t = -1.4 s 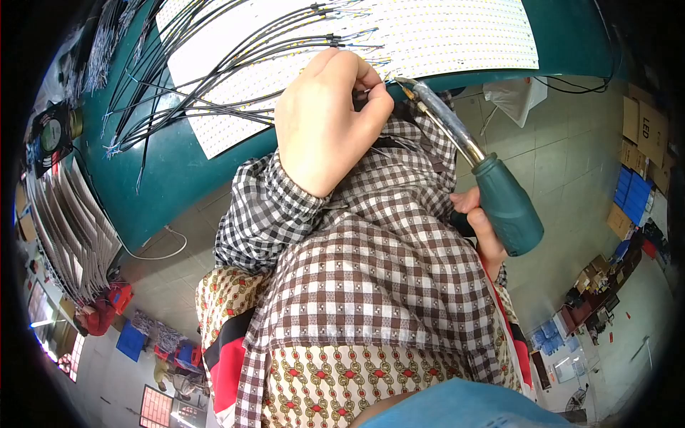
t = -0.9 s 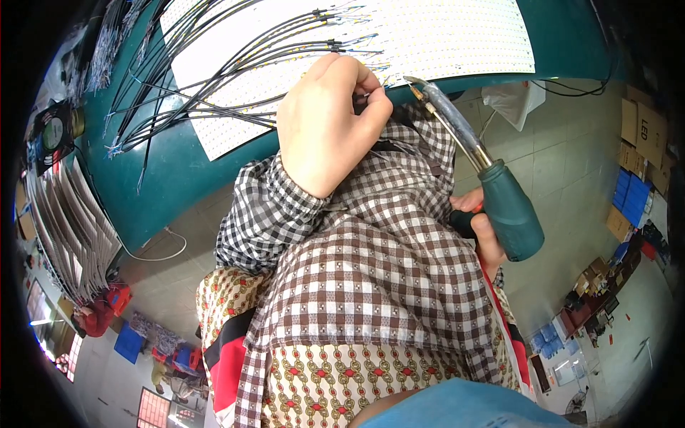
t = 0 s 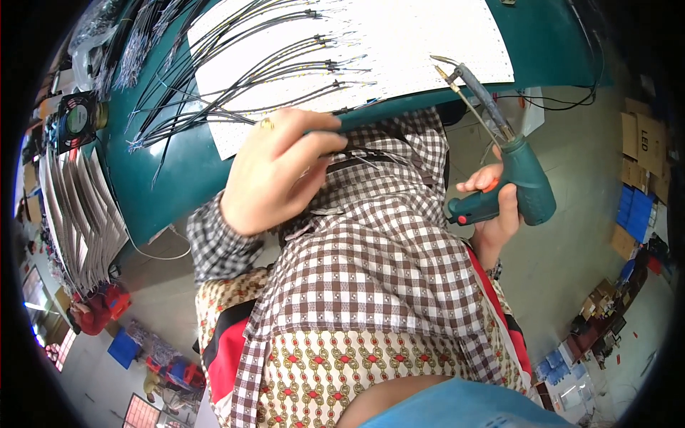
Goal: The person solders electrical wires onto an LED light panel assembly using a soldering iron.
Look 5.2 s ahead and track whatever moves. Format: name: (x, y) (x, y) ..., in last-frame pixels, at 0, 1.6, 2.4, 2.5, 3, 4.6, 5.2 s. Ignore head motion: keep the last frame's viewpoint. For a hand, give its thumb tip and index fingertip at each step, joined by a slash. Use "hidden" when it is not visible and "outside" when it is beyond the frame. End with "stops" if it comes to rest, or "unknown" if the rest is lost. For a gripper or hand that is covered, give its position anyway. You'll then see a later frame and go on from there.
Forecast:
green soldering gun: (522, 180) (541, 171) (509, 206) (495, 216) (467, 230) stops
single black wire: (252, 122) (252, 122) (236, 163) (240, 162) (247, 157) hidden hidden
right hand: (514, 187)/(494, 141) (544, 179)/(516, 134) (505, 232)/(470, 185) (488, 244)/(456, 205) (443, 251)/(428, 229) (442, 253)/(428, 238) (440, 251)/(428, 237)

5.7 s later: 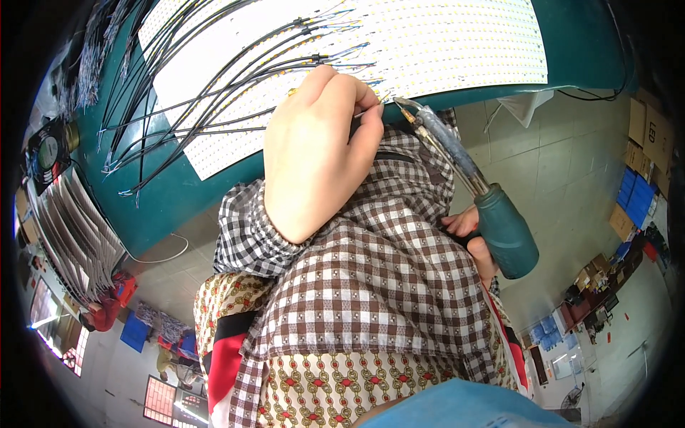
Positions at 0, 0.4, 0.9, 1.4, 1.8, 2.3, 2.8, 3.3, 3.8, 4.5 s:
green soldering gun: (502, 225) (502, 225) (502, 226) (500, 224) (500, 224) (504, 227) (507, 228) (540, 212) (579, 128) (603, 77)
single black wire: (252, 129) (250, 130) (251, 128) (251, 128) (252, 127) (251, 128) (250, 129) (250, 130) (243, 136) (237, 181)

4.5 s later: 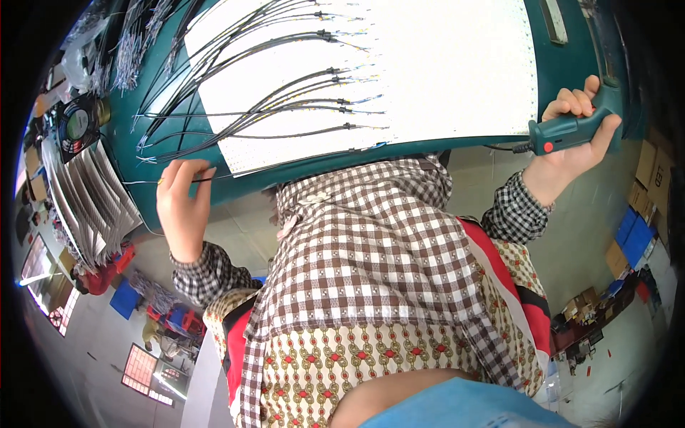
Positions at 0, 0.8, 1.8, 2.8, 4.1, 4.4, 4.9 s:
green soldering gun: (594, 118) (604, 120) (582, 117) (596, 109) (584, 101) (584, 104) (578, 88)
white LED panel with wires: (380, 75) (380, 75) (380, 75) (380, 75) (380, 75) (380, 75) (333, 51)
bunch of black wires: (246, 102) (246, 102) (265, 100) (268, 101) (285, 80) (280, 81) (223, 61)
single black wire: (262, 168) (274, 180) hidden hidden hidden hidden hidden
left hand: (205, 175)/(201, 165) (244, 50)/(224, 21) (219, 60)/(217, 46) (238, 142)/(224, 91) (262, 109)/(241, 116) (246, 112)/(234, 119) (160, 105)/(158, 79)
right hand: (618, 129)/(587, 77) (623, 126)/(599, 83) (597, 111)/(576, 83) (615, 99)/(594, 71) (599, 93)/(576, 67) (596, 89)/(571, 66) (588, 80)/(564, 57)

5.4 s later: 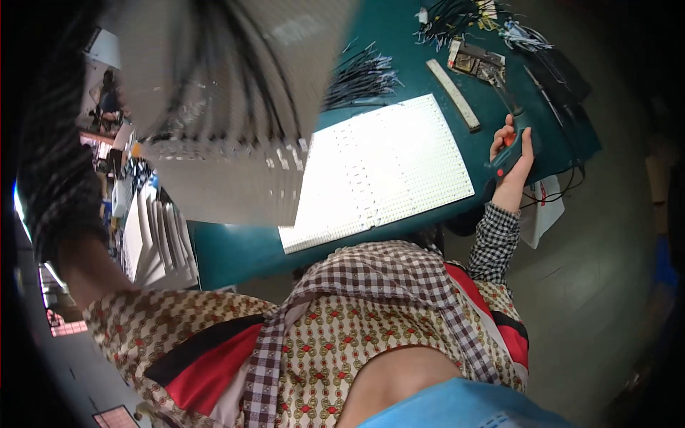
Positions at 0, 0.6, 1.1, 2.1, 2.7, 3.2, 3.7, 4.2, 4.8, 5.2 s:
green soldering gun: (518, 142) (517, 145) (513, 136) (601, 133) (645, 112) (497, 150) (500, 161) (495, 180) (484, 190) (480, 192)
white LED panel with wires: (236, 112) (356, 174) (381, 184) stops
bunch of black wires: (236, 64) (378, 126) (303, 184) (341, 224) stops
left hand: outside (352, 87)/(373, 82) (237, 197)/(247, 185) (359, 132)/(351, 124) (339, 134)/(338, 131) (361, 142)/(359, 141) (372, 142)/(368, 142) (369, 149)/(365, 147) stops
right hand: (528, 131)/(508, 117) (530, 134)/(508, 117) (512, 131)/(490, 121) (604, 135)/(582, 108) unknown

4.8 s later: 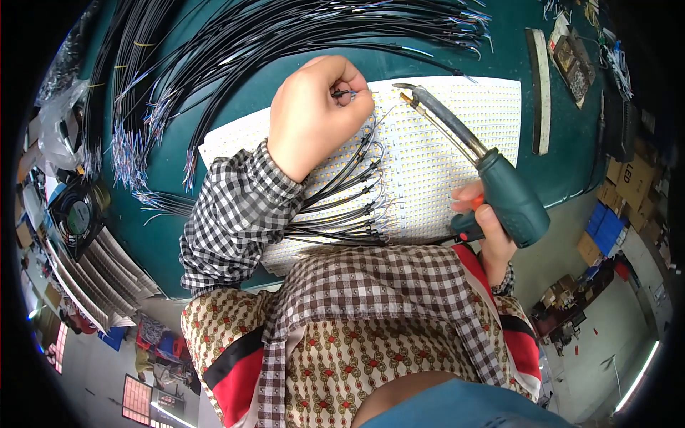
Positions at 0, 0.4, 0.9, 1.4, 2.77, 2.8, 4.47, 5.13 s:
green soldering gun: (508, 195) (504, 195) (498, 193) (494, 194) (509, 191) (509, 191) (484, 202) (498, 204)
right hand: (481, 207)/(466, 185) (472, 210)/(462, 195) (457, 209)/(457, 199) (454, 210)/(455, 198) (483, 201)/(469, 174) (483, 200)/(469, 174) (448, 214)/(448, 202) (464, 215)/(456, 198)

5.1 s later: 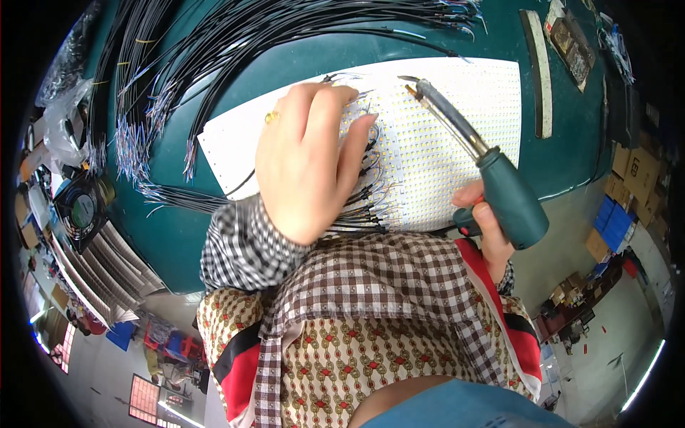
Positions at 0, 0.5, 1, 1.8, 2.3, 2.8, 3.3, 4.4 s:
green soldering gun: (508, 195) (507, 186) (501, 194) (493, 199) (489, 200) (493, 201) (499, 200) (503, 195)
left hand: (370, 118)/(349, 95) (354, 108)/(347, 103) (359, 103)/(353, 100) (360, 104)/(352, 102) (361, 104)/(353, 101) (360, 104)/(352, 101) (360, 111)/(343, 99) (349, 116)/(343, 110)
right hand: (473, 206)/(464, 188) (476, 194)/(463, 168) (458, 204)/(464, 168) (448, 213)/(455, 191) (445, 213)/(453, 193) (446, 216)/(456, 194) (460, 212)/(459, 196) (472, 201)/(460, 177)

